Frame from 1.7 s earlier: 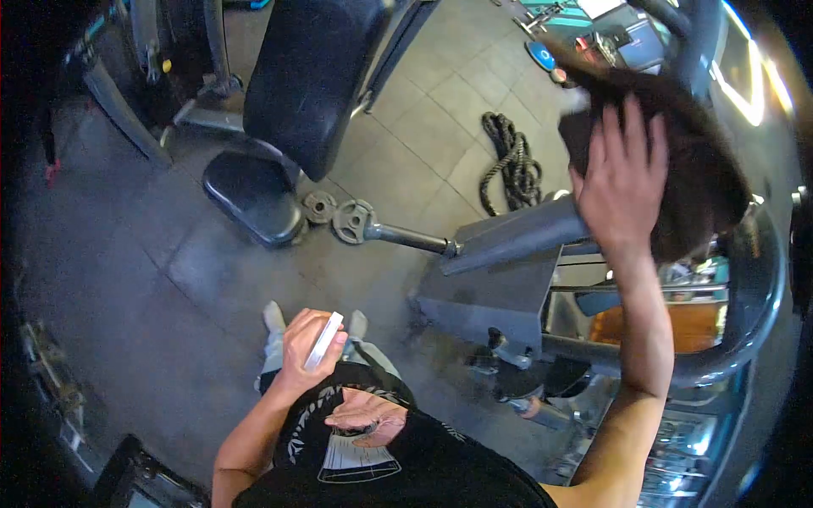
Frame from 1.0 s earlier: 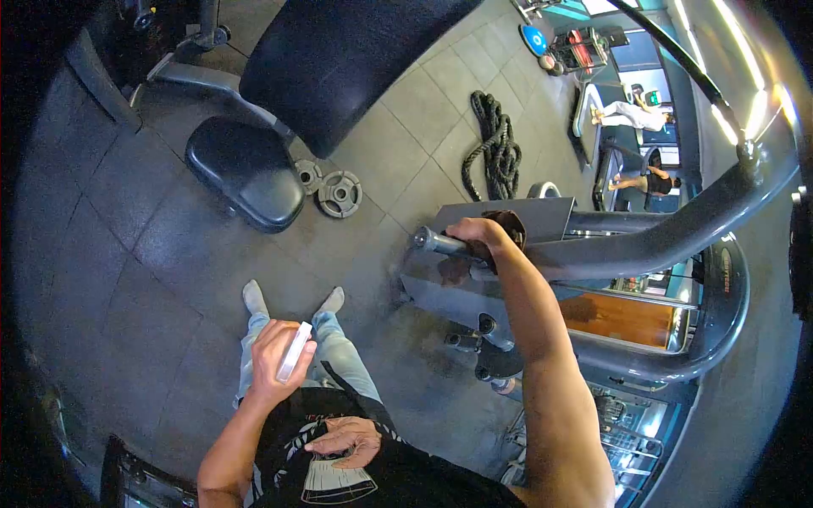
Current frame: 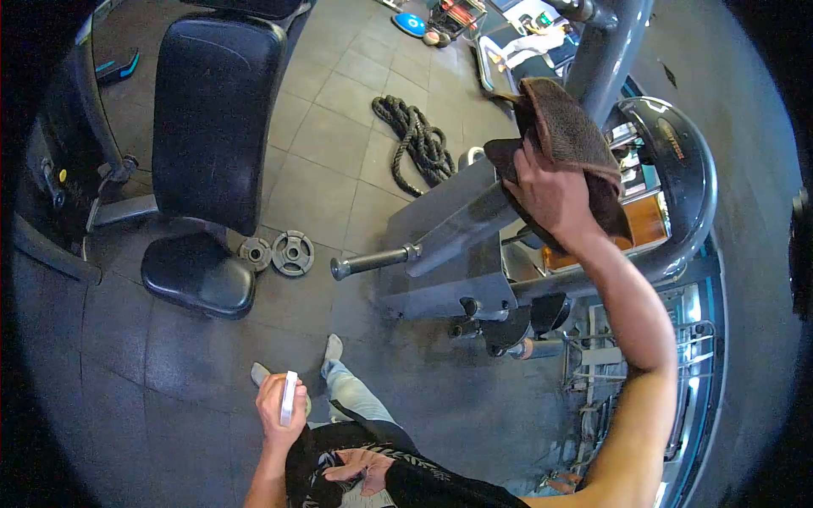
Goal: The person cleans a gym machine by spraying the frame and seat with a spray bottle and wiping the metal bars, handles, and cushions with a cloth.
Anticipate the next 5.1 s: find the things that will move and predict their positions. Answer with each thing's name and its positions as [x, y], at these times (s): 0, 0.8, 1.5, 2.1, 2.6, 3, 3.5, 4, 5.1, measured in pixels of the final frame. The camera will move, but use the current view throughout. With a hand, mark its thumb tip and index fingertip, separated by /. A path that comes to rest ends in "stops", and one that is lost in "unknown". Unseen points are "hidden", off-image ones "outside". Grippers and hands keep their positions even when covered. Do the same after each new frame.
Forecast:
brown cleaning cloth: [569, 152] [442, 249] [568, 145] [507, 220] [571, 152] outside hidden hidden hidden
clear spray bottle with white trigger: [291, 401] [268, 404] [311, 402] [337, 389] [335, 400] [229, 375] [116, 293] [48, 198] hidden
left hand: [300, 387]/[296, 387] [270, 385]/[266, 386] [293, 381]/[293, 385] [319, 365]/[316, 369] [317, 380]/[317, 382] [214, 357]/[208, 350] unknown
right hand: [504, 184]/[521, 151] [423, 284]/[420, 242] [565, 129]/[545, 109] [517, 177]/[491, 166] [563, 149]/[589, 122] unknown

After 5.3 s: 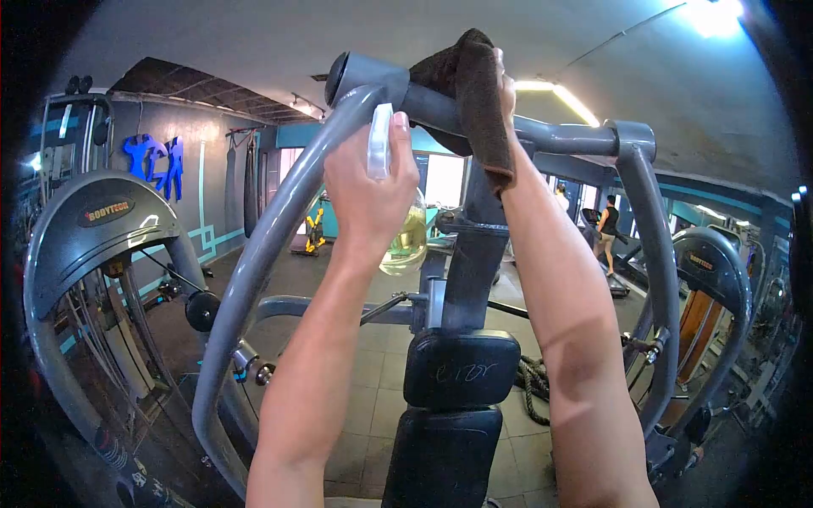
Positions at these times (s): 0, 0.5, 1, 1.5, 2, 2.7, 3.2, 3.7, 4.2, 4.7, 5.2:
brown cleaning cloth: [470, 102] [393, 108] [374, 118] [375, 83] [350, 118] [407, 128] [336, 162] [296, 237] [337, 197] [343, 187] [265, 283]
clear spray bottle with white trigger: [398, 210] [345, 293] [333, 486] outside outside [333, 502] outside outside [285, 483] [262, 380] outside
left hand: [405, 117]/[396, 124] [336, 197]/[336, 203] [331, 451]/[331, 458] [300, 492]/[300, 495] [302, 500]/[305, 504] [331, 485]/[332, 483] outside outside [269, 443]/[266, 443] [286, 296]/[259, 310] [237, 505]/[239, 506]
right hand: [479, 52]/[466, 59] [368, 31]/[388, 55] [359, 53]/[382, 53] [311, 99]/[330, 73] [282, 167]/[292, 160] [388, 93]/[416, 72] [395, 94]/[360, 97] [260, 198]/[326, 175] [357, 124]/[343, 129] [364, 113]/[339, 124] [218, 249]/[270, 229]

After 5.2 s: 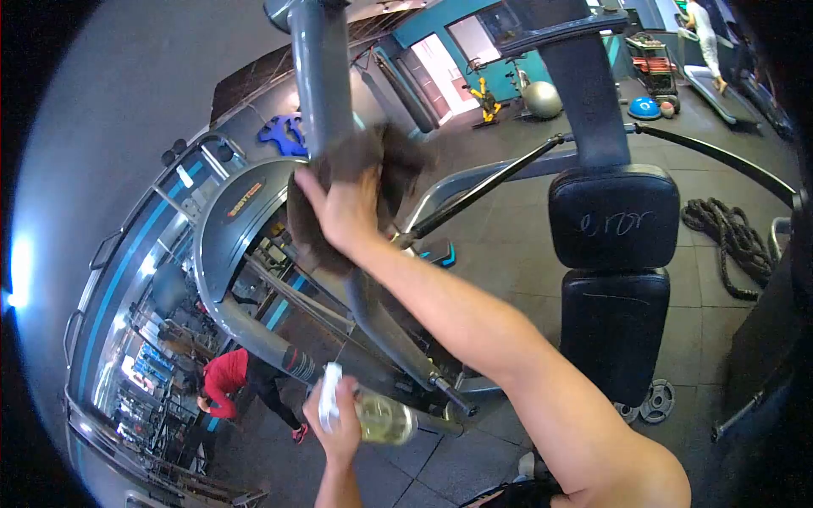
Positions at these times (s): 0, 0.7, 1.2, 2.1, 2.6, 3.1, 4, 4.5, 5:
brown cleaning cloth: [356, 184] [334, 58] [354, 188] [324, 16] outside outside [330, 142] [341, 70] [342, 207]
clear spray bottle with white trigger: [371, 413] [381, 482] [382, 444] [387, 441] [406, 461] [400, 443] [390, 441] [396, 455] [409, 462]
left hand: [341, 382]/[351, 384] [365, 463]/[374, 463] [374, 427]/[372, 420] [393, 442]/[394, 441] [411, 452]/[414, 450] [406, 442]/[413, 444] [399, 443]/[396, 439] [401, 447]/[405, 447] [405, 438]/[410, 442]
right hand: [297, 182]/[341, 139] [279, 14]/outside [315, 191]/[350, 151] [267, 36]/outside outside outside [309, 168]/[370, 109] [295, 12]/[373, 1] [347, 233]/[371, 195]

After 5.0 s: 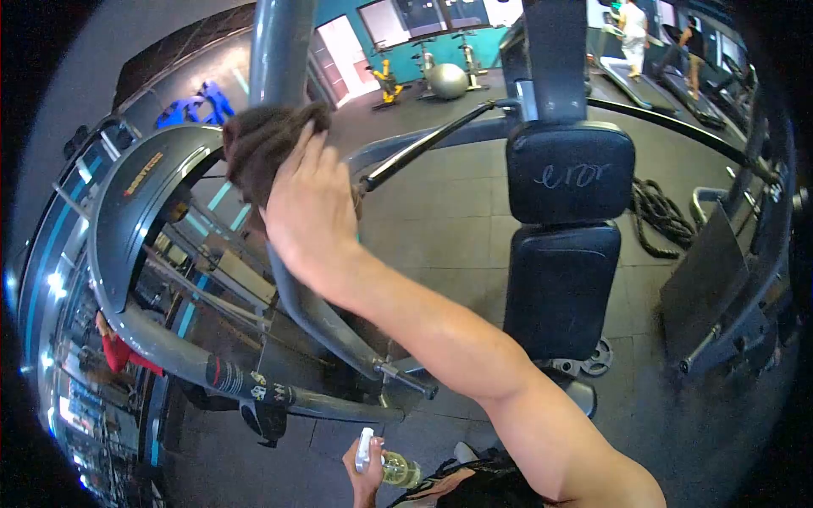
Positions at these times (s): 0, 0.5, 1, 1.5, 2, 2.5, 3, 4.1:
brown cleaning cloth: [273, 150] [436, 201] [419, 148] [455, 113] [403, 138] [425, 132] [345, 218] [308, 219]
clear spray bottle with white trigger: [387, 465] [384, 464] [390, 436] [374, 437] [373, 444] [397, 476] [349, 424] [354, 432]
left hand: [374, 439]/[380, 442] [379, 438]/[383, 439] [381, 418]/[386, 424] [382, 433]/[386, 440] [383, 444]/[369, 453] [380, 456]/[374, 456] [350, 402]/[347, 404] [354, 406]/[352, 411]
right hand: [278, 187]/[313, 133] [429, 216]/[450, 172] [425, 133]/[448, 110] [450, 110]/[471, 103] [402, 126]/[421, 116] [421, 121]/[427, 111] [358, 213]/[345, 207] [321, 213]/[319, 173]

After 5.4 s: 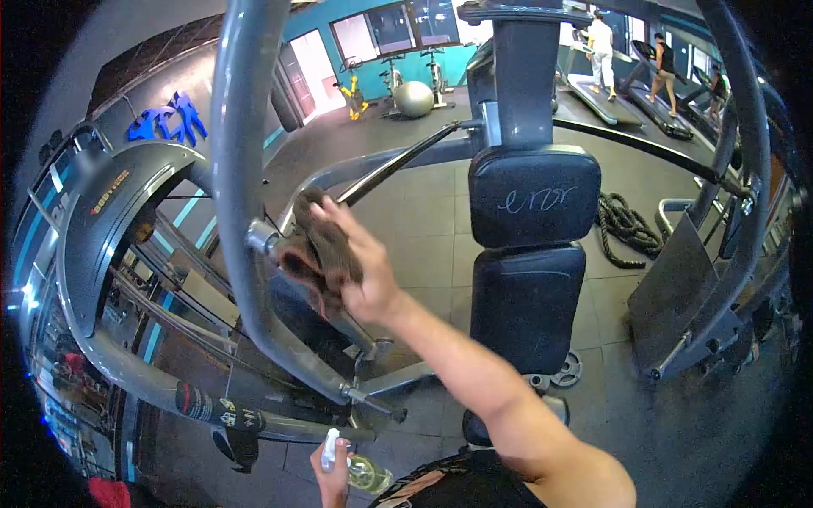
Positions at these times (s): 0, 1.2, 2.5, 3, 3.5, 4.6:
brown cleaning cloth: [318, 254] hidden outside outside outside outside
clear spray bottle with white trigger: [356, 467] hidden [280, 427] [204, 308] [230, 347] [336, 452]

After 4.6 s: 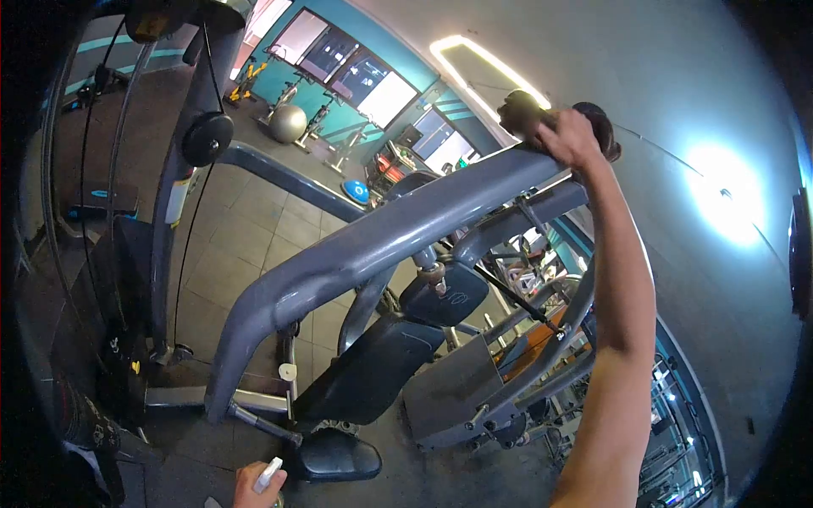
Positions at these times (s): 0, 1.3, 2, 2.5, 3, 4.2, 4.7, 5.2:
brown cleaning cloth: [559, 124] [436, 182] [312, 250] [208, 383] [268, 278] [235, 380] [255, 359] [280, 336]
clear spray bottle with white trigger: [269, 484] [233, 485] [194, 454] outside outside outside outside [337, 447]
left hand: [283, 472]/[273, 470] [242, 471]/[234, 473] [208, 433]/[204, 432] outside [219, 501]/[214, 501] outside outside [337, 424]/[305, 429]
right hand: [530, 123]/[542, 119] [383, 191]/[410, 176] [277, 279]/[284, 239] [213, 431]/[214, 413] [248, 318]/[251, 283] [228, 400]/[234, 383] [229, 393]/[256, 334] [282, 363]/[275, 335]

